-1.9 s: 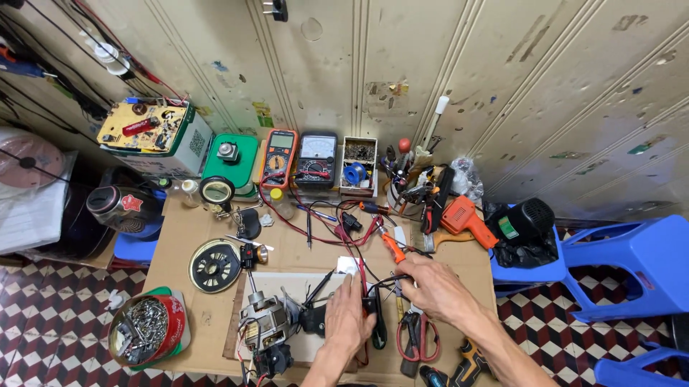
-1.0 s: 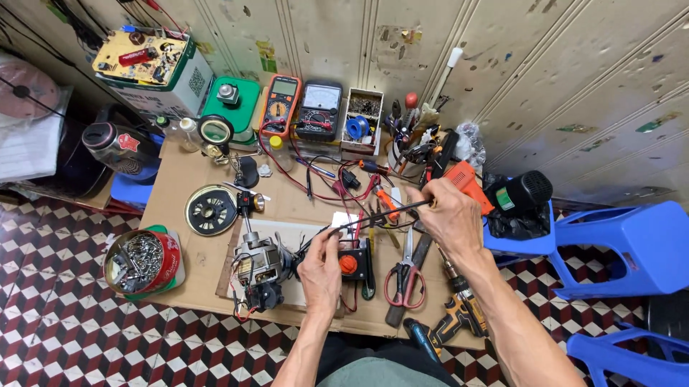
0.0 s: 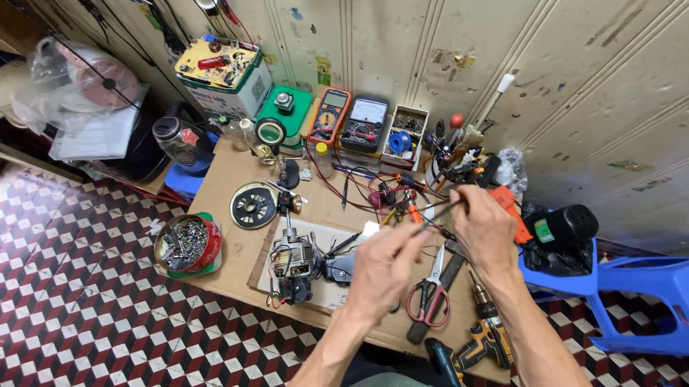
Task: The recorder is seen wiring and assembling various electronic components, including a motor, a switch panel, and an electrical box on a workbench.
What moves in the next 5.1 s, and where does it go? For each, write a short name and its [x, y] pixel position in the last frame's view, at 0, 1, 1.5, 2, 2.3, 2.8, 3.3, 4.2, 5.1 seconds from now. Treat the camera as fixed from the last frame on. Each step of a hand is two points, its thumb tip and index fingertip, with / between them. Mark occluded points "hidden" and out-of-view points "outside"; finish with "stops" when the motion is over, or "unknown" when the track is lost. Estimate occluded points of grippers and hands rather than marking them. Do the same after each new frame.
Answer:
black power cord with white inline switch: [436, 216] [428, 235] [428, 249] [459, 265] [466, 247] [407, 288] [386, 285] [389, 257] [384, 264]
red-handled scissors: [432, 288] [432, 288] [432, 288] [432, 288] [432, 288] [432, 288] [426, 297] [511, 173] [462, 148]
left hand: [427, 241]/[430, 235] [384, 232]/[415, 223] [424, 181]/[440, 195] [399, 303]/[402, 318] [400, 252]/[411, 264] [420, 245]/[434, 248] [386, 270]/[390, 264] [394, 264]/[396, 257] [382, 255]/[385, 248]
right hand: [455, 194]/[460, 193] [469, 198]/[453, 177] [450, 315]/[435, 318] [507, 196]/[486, 194] [465, 253]/[445, 257] [407, 332]/[396, 317] [426, 318]/[439, 315] [533, 158]/[530, 161] [470, 147]/[471, 135]

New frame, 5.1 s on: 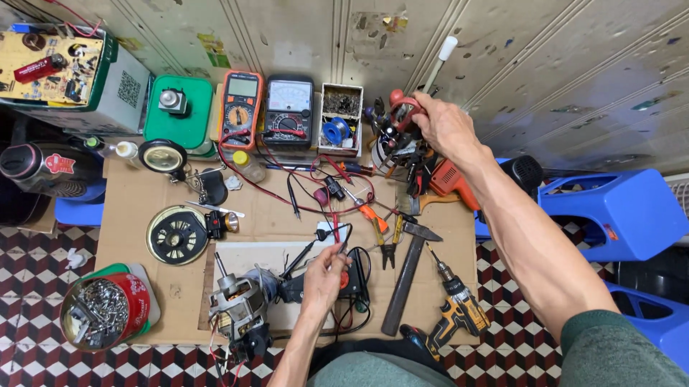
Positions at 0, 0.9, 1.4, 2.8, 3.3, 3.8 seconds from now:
black power cord with white inline switch: [344, 258] [271, 251] [271, 251] [271, 251] [271, 251] hidden
dark-handled hammer: [406, 274] [407, 265] [410, 259] [461, 255] [332, 321] outside
yellow and black cordless drill: [458, 312] [459, 308] [477, 319] [441, 300] hidden hidden
left hand: [341, 257]/[342, 245] [402, 319]/[387, 300] [419, 299]/[401, 290] [429, 333]/[430, 320] [276, 363]/[304, 344] outside
right hand: [413, 116]/[412, 99] [439, 315]/[460, 331] [459, 338]/[474, 338] [470, 299]/[479, 297] unknown

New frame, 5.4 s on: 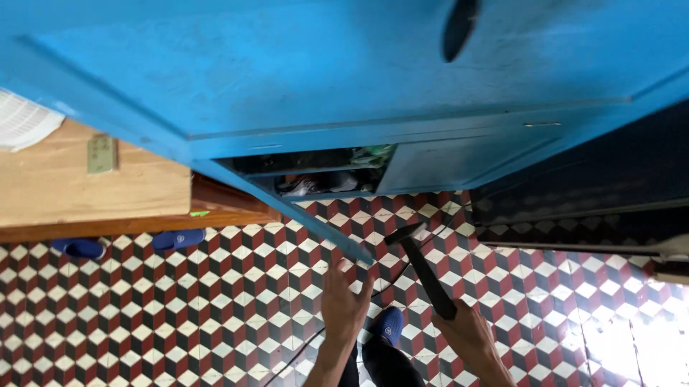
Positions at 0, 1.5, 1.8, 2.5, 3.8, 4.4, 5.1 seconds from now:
small blue cabinet door: [296, 215] [189, 235] stops
wide blue drop-down cabinet flap: [355, 65] [355, 65] [355, 65] [355, 65] [473, 200] [396, 285] [360, 276]

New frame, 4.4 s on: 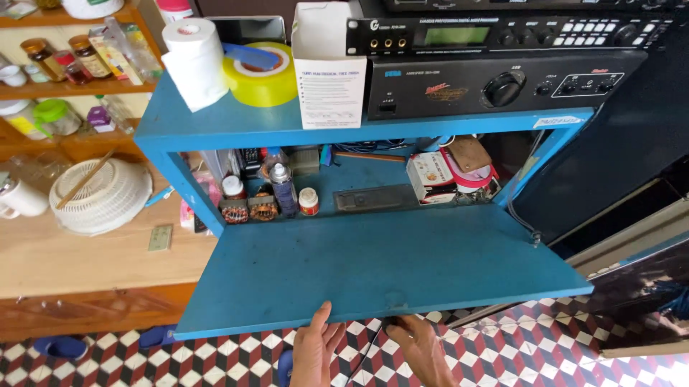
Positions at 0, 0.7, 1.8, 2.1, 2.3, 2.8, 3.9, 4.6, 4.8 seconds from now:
wide blue drop-down cabinet flap: [382, 269] [357, 262] [324, 251] [324, 251] [324, 251] [324, 251] [324, 251] [277, 272] [267, 200]
left hand: [329, 299]/[328, 307] [339, 318]/[337, 319] [336, 336]/[345, 331] [338, 345]/[346, 339] [343, 354]/[350, 347] [363, 362]/[360, 358] [313, 368]/[313, 363] [304, 291]/[272, 283] [269, 208]/[246, 203]
right hand: [395, 325]/[394, 317] [367, 327]/[363, 312] [351, 329]/[346, 330] [350, 341]/[346, 341] [361, 352]/[355, 352] [384, 354]/[376, 358] [320, 324]/[321, 311] [349, 273]/[342, 262] [315, 204]/[309, 199]

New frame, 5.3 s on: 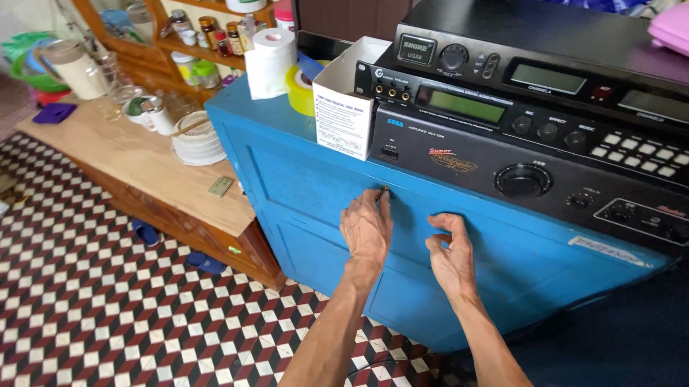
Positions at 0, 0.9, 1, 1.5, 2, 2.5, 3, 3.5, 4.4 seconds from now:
wide blue drop-down cabinet flap: [404, 226] [342, 364] hidden hidden hidden hidden hidden hidden hidden
left hand: [387, 196]/[381, 198] outside outside unknown
right hand: [430, 239]/[431, 222] outside outside outside unknown

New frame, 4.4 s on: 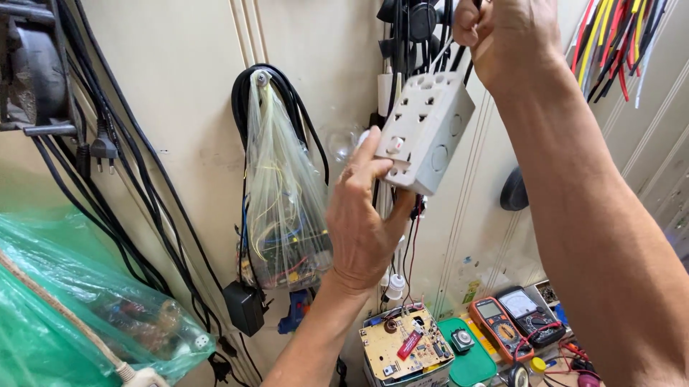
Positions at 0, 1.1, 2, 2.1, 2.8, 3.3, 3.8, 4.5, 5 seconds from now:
white socket box with bulb and black cord: [424, 131] outside outside outside outside outside outside outside [600, 236]
left hand: [414, 179]/[382, 163] [611, 385]/[591, 349] outside outside outside outside outside outside [538, 219]/[531, 227]

